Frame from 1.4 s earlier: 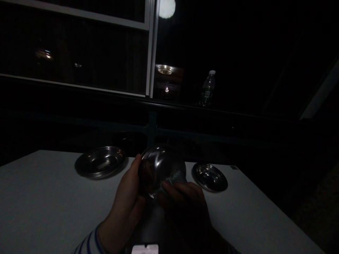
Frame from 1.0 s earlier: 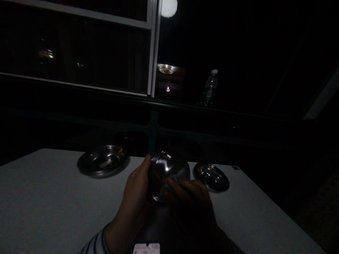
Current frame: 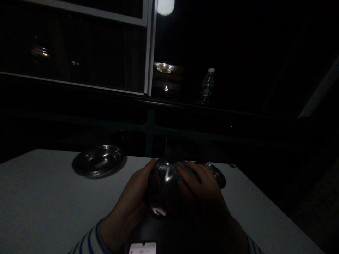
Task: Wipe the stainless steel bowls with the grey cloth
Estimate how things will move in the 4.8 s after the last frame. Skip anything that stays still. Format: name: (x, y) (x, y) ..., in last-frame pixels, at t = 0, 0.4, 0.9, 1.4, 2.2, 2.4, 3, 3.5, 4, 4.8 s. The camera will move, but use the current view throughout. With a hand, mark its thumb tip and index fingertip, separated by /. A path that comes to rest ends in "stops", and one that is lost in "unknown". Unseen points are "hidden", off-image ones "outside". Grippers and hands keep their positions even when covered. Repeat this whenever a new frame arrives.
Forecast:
stainless steel bowl: (167, 188) (167, 186) (168, 187) (168, 185) (168, 184) (167, 187) (167, 187) (168, 185) (167, 187) (164, 177)
grey cloth: (188, 172) (190, 174) (185, 176) (162, 191) (164, 186) (177, 175) (173, 177) (161, 189) (179, 174) (187, 169)
left hand: (160, 162)/(167, 168) (158, 160)/(164, 166) (160, 161)/(165, 166) (157, 160)/(162, 166) (156, 160)/(161, 165) (158, 158)/(163, 167) (157, 158)/(163, 167) (162, 161)/(166, 172) (158, 160)/(164, 167) (150, 156)/(155, 159)
right hand: (181, 182)/(176, 167) (180, 185)/(176, 170) (176, 193)/(172, 175) (168, 205)/(158, 193) (169, 204)/(158, 193) (175, 198)/(169, 181) (170, 197)/(164, 183) (163, 203)/(155, 192) (177, 190)/(171, 173) (191, 183)/(181, 168)

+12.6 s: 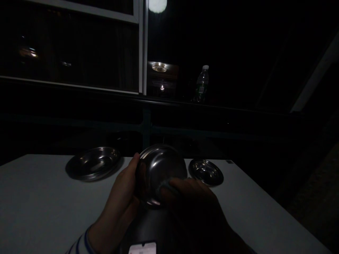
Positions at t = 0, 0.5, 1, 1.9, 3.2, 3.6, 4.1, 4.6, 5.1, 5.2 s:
stainless steel bowl: (161, 175) (166, 182) (157, 172) (162, 176) (165, 182) (165, 181) (164, 181) (162, 181) (163, 181) (160, 179)
grey cloth: (166, 186) (166, 185) (172, 183) (174, 185) (184, 176) (186, 176) (176, 183) (186, 174) (178, 179) (182, 176)
left hand: (146, 158)/(149, 163) (149, 159)/(154, 164) (144, 157)/(148, 160) (144, 158)/(150, 161) (152, 160)/(158, 166) (151, 161)/(157, 166) (151, 161)/(156, 166) (149, 160)/(154, 165) (149, 159)/(154, 162) (147, 159)/(152, 162)
right hand: (170, 198)/(163, 192) (171, 198)/(163, 191) (175, 199)/(168, 188) (174, 198)/(169, 191) (177, 195)/(171, 183) (181, 189)/(174, 179) (175, 194)/(170, 185) (181, 186)/(174, 177) stops

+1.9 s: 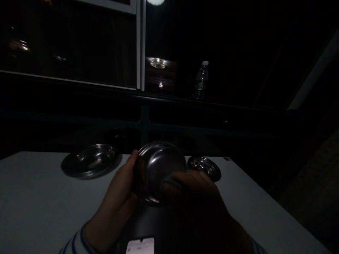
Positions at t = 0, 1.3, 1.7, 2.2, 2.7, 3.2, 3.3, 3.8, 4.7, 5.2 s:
stainless steel bowl: (160, 173) (163, 179) (163, 178) (162, 178) (160, 178) (160, 178) (158, 176) (157, 175) (160, 179) (152, 170)
grey cloth: (172, 181) (182, 173) (184, 172) (174, 180) (184, 171) (175, 176) (180, 173) (182, 170) (170, 179) (172, 180)
left hand: (141, 155)/(147, 157) (150, 157)/(156, 163) (149, 158)/(155, 163) (148, 158)/(154, 163) (147, 157)/(152, 161) (147, 156)/(151, 159) (145, 156)/(150, 159) (143, 155)/(148, 158) (147, 156)/(154, 161) (137, 153)/(142, 155)
right hand: (172, 195)/(167, 188) (175, 192)/(169, 180) (178, 185)/(172, 176) (173, 191)/(167, 182) (179, 183)/(172, 174) (176, 185)/(169, 174) (177, 183)/(170, 173) (178, 181)/(171, 171) (171, 189)/(165, 178) (170, 193)/(163, 183)

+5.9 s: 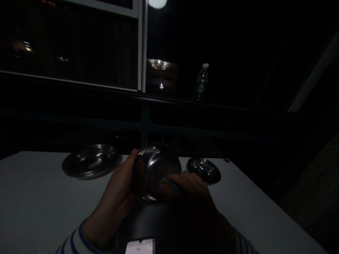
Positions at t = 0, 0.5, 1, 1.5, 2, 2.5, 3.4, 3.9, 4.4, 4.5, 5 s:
stainless steel bowl: (157, 173) (157, 173) (162, 180) (163, 181) (167, 185) (168, 186) (164, 181) (160, 178) (157, 175) (157, 174) (163, 179)
grey cloth: (169, 183) (183, 173) (173, 179) (168, 181) (182, 171) (181, 169) (181, 163) (174, 168) (172, 167) (173, 168) (163, 174)
left hand: (140, 154)/(145, 158) (143, 153)/(147, 158) (150, 157)/(155, 163) (152, 157)/(157, 166) (156, 159)/(163, 172) (160, 161)/(165, 176) (151, 161)/(157, 165) unknown
right hand: (168, 198)/(163, 187) (177, 186)/(170, 178) (174, 189)/(167, 179) (170, 193)/(164, 181) (174, 185)/(168, 174) (175, 180)/(169, 172) (184, 171)/(179, 156) (173, 184)/(164, 172) (169, 191)/(162, 179) (170, 190)/(162, 178) (157, 192)/(153, 178)

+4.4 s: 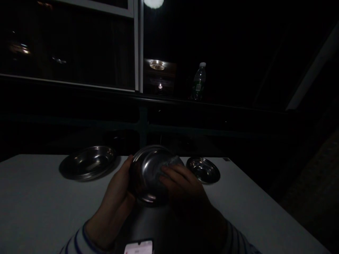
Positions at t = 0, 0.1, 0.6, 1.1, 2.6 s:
stainless steel bowl: (155, 176) (155, 176) (161, 180) (166, 185) (164, 184)
grey cloth: (169, 169) (171, 169) (161, 176) (174, 168) (165, 179)
right hand: (167, 193)/(160, 181) (168, 191)/(160, 179) (156, 194)/(151, 180) (178, 177)/(168, 163) (150, 209)/(144, 200)

